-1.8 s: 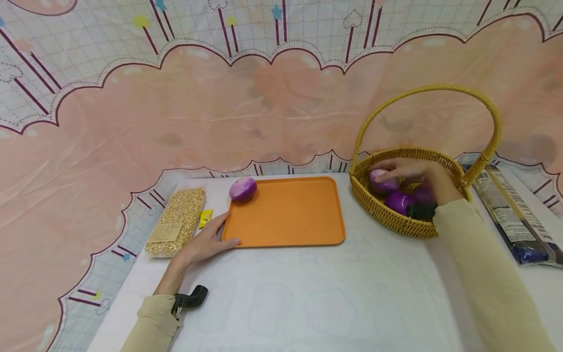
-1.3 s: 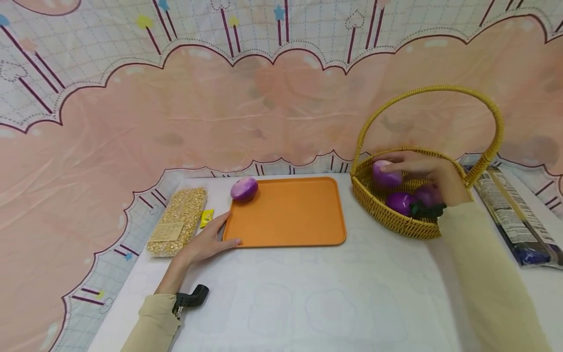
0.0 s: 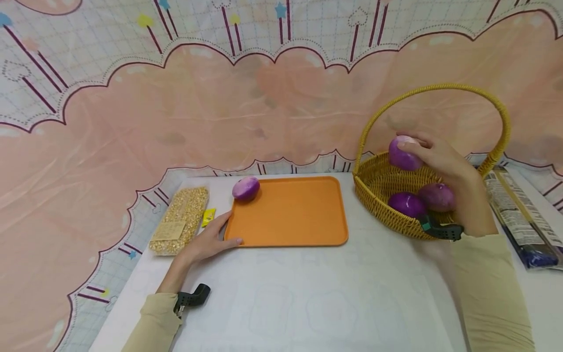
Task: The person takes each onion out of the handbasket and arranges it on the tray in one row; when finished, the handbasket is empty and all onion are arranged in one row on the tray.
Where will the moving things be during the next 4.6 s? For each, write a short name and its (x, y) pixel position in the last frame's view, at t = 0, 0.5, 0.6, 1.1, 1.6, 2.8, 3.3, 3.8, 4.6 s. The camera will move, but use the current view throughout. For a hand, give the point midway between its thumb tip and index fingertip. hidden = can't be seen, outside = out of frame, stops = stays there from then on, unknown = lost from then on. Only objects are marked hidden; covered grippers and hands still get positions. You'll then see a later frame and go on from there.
pale purple and white onion: (406, 153) (399, 158) (399, 158) (388, 161) (372, 165) (360, 170) (355, 175) (352, 176) (323, 181)
right hand: (391, 137) (384, 146) (383, 146) (370, 153) (358, 160) (343, 165) (337, 171) (335, 172) (308, 176)

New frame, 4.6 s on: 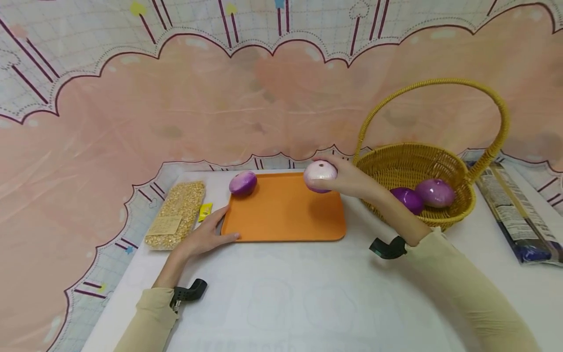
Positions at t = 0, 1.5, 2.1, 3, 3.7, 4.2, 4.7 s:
pale purple and white onion: (321, 176) (277, 174) (273, 175) (267, 178) stops
right hand: (306, 171) (265, 171) (261, 172) (255, 178) (255, 177) (276, 160) (286, 170)

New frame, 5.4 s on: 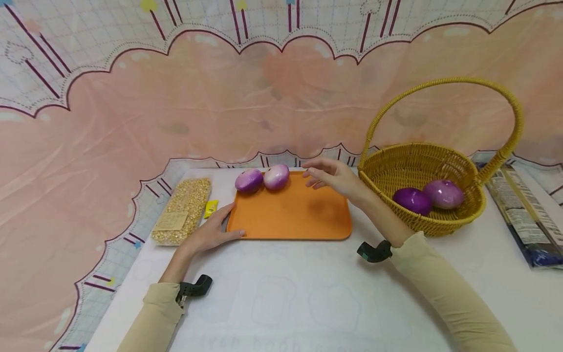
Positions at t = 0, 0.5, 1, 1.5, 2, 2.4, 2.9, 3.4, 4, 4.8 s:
dark purple onion: (412, 201) (412, 201) (412, 201) (412, 201) (412, 201) (412, 201) (412, 201) (407, 200) (396, 192) (390, 181)
right hand: (299, 169) (315, 171) (347, 175) (375, 166) (391, 171) (389, 177) (388, 184) (388, 193) (379, 188) (375, 173)

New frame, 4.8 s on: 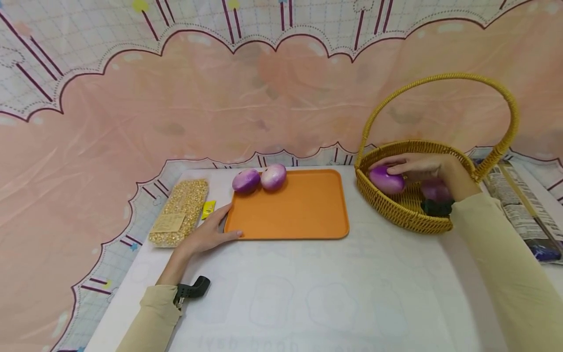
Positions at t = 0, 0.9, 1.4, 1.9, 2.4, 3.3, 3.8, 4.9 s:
dark purple onion: (387, 179) (393, 179) (396, 179) (398, 177) (401, 175) (411, 168) (412, 166) (358, 165)

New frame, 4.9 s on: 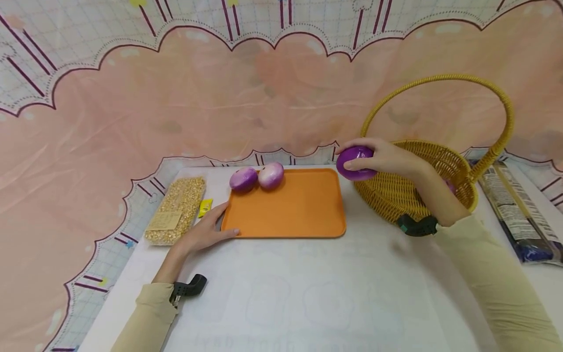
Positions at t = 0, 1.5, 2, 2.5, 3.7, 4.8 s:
dark purple onion: (356, 163) (325, 155) (316, 154) (302, 166) (298, 170) (297, 170)
right hand: (334, 158) (309, 145) (300, 144) (288, 158) stops

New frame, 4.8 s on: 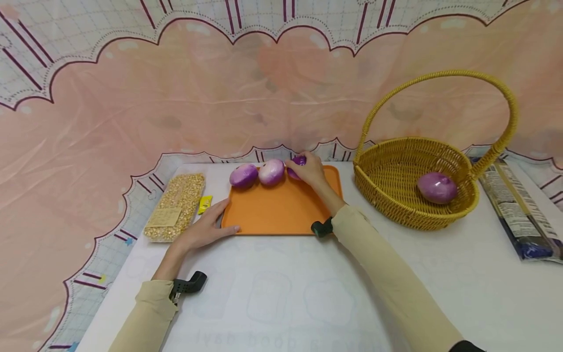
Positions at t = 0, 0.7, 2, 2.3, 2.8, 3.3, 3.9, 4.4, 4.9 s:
right hand: (287, 159) (285, 159) (281, 159) (281, 154) (302, 145) (318, 153) (356, 152) (382, 147) (398, 147)

